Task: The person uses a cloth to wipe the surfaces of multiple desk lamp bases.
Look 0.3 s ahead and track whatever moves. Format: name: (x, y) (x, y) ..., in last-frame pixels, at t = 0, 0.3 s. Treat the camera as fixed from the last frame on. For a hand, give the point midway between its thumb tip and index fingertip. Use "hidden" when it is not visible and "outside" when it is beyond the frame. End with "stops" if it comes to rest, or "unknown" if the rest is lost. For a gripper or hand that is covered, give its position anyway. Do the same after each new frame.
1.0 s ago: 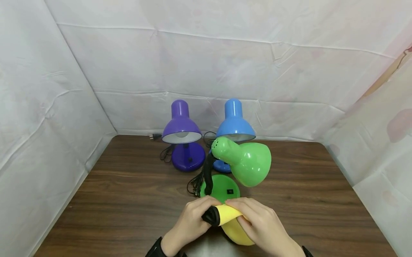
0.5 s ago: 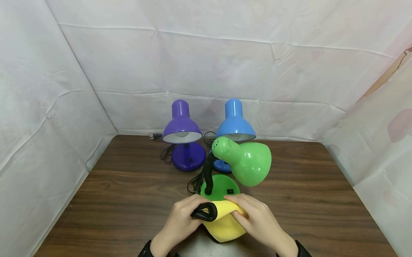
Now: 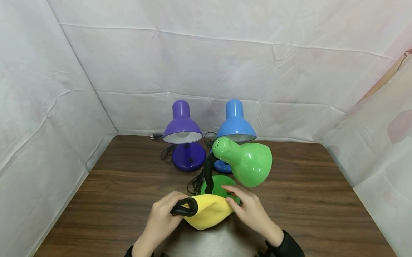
right hand: (223, 195) (215, 185)

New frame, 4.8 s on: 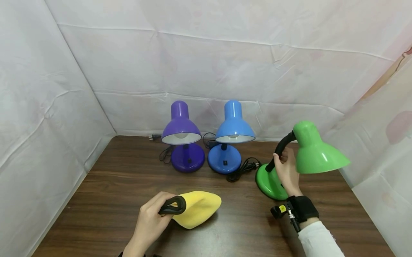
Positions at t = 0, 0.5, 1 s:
green desk lamp: (302, 156) (299, 149) (296, 143)
right hand: (279, 153) (279, 147) (280, 141)

